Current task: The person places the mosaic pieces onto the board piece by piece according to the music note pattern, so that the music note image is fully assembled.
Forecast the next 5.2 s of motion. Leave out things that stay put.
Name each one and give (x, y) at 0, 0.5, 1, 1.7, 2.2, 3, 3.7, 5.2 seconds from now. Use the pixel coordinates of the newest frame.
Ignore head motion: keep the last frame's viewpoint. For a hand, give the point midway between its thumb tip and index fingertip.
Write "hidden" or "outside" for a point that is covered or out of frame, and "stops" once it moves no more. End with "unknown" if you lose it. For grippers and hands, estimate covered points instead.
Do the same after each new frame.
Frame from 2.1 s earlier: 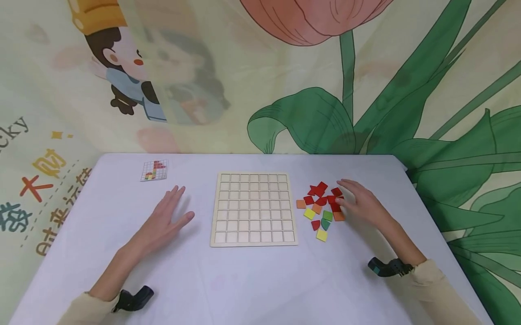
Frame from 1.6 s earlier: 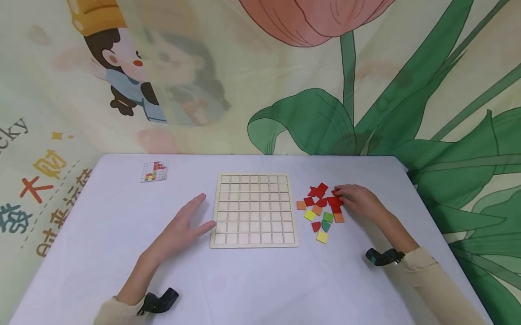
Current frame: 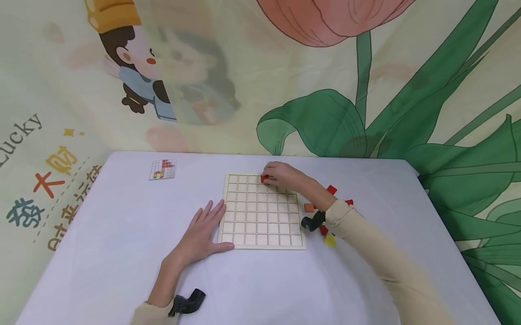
red square tile: (341, 204) (341, 204) (341, 204) (341, 204) (342, 203) (343, 202) (302, 185) (261, 189)
right hand: (263, 182) (260, 183) (260, 182) (280, 227) (330, 214) (340, 206) (300, 188) (258, 190)

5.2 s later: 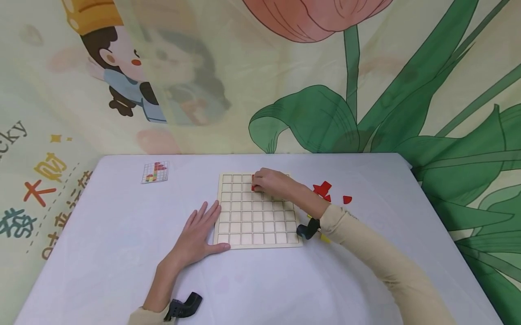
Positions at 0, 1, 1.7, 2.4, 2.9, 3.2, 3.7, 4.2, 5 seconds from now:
red square tile: (326, 186) (326, 186) (326, 186) (327, 180) (326, 172) (288, 184) (263, 195) (256, 196) (257, 195)
right hand: (253, 189) (252, 196) (319, 226) (328, 188) (322, 177) (286, 187) (260, 199) (253, 200) (273, 223)

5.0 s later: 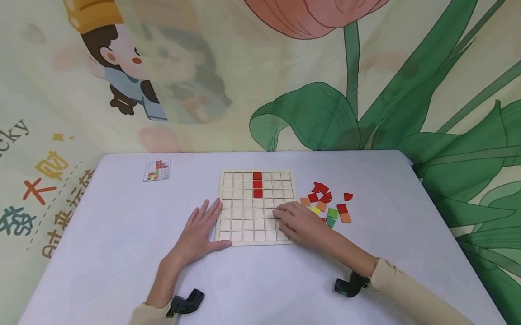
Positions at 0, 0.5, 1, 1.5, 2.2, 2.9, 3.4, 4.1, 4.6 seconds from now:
red square tile: (342, 209) (342, 209) (342, 209) (342, 208) (337, 201) (288, 192) (266, 183) stops
right hand: (274, 220) (329, 216) (346, 214) (343, 214) (334, 206) (286, 198) (265, 187) (264, 190) (279, 229)

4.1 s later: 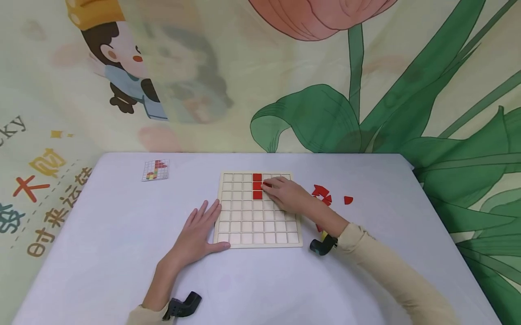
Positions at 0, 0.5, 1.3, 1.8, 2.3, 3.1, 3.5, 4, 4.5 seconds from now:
red square tile: (323, 191) (323, 191) (323, 190) (322, 188) (304, 190) (277, 194) stops
right hand: (264, 193) (279, 232) (327, 196) (324, 197) (304, 195) (275, 201) (274, 204) (289, 222) (322, 220)

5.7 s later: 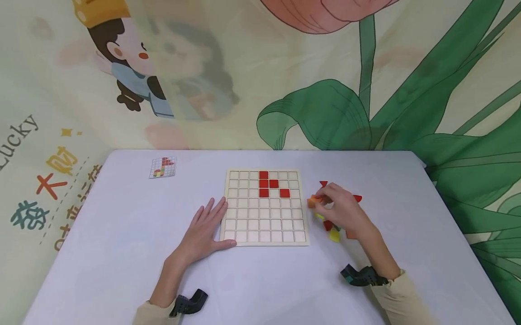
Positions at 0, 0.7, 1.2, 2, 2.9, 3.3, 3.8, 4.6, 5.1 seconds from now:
orange square tile: (316, 200) (265, 203) stops
light green square tile: (339, 214) (339, 214) (339, 214) (339, 213) (274, 214) (264, 213) stops
orange square tile: (311, 204) (311, 204) (311, 204) (311, 204) (311, 204) (311, 204) (311, 204) (312, 203) (285, 217)
right hand: (312, 205) (262, 207) (262, 208) (340, 222) (273, 220) (261, 219) (264, 220) (308, 210) (282, 223)

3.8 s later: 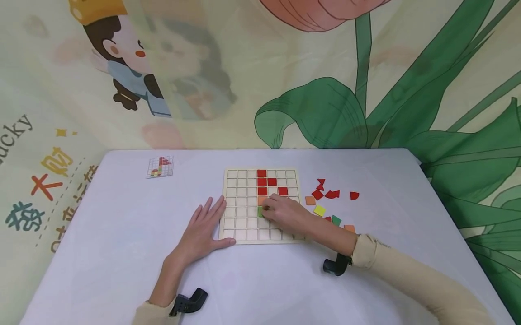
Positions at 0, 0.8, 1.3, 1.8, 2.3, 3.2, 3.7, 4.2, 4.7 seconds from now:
orange square tile: (310, 200) (310, 200) (284, 215) (263, 222) stops
right hand: (263, 218) (307, 207) (281, 220) (261, 230) (280, 227) (354, 201) stops

